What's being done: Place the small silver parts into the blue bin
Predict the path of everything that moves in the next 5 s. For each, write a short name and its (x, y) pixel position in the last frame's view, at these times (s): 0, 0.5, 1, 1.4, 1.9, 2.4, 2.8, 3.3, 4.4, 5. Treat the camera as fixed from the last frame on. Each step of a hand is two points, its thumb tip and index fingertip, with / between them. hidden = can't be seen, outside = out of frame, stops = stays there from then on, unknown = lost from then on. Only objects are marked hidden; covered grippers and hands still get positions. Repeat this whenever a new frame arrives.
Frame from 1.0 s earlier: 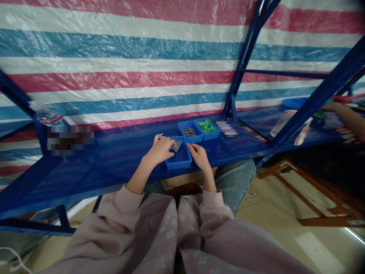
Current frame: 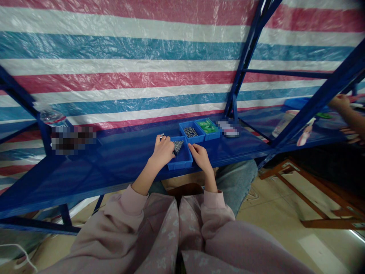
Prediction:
small silver cylindrical part: hidden hidden hidden hidden hidden (162, 139) (158, 142) (158, 142) (175, 150) hidden
left hand: (174, 155)/(172, 154) (173, 155)/(172, 155) (172, 150)/(172, 150) (172, 146)/(171, 147) (165, 136)/(165, 132) (162, 140)/(164, 137) (158, 143)/(158, 144) (156, 144)/(156, 144) (175, 151)/(175, 152) (173, 153)/(176, 150)

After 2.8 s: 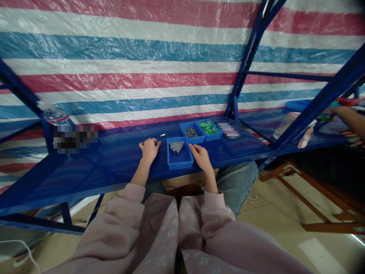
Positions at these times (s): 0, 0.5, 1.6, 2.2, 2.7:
small silver cylindrical part: (159, 142) (159, 143) (176, 150) hidden hidden
left hand: (159, 143)/(159, 144) (157, 144)/(157, 144) (176, 151)/(176, 153) (174, 153)/(177, 151) (178, 146)/(176, 142)

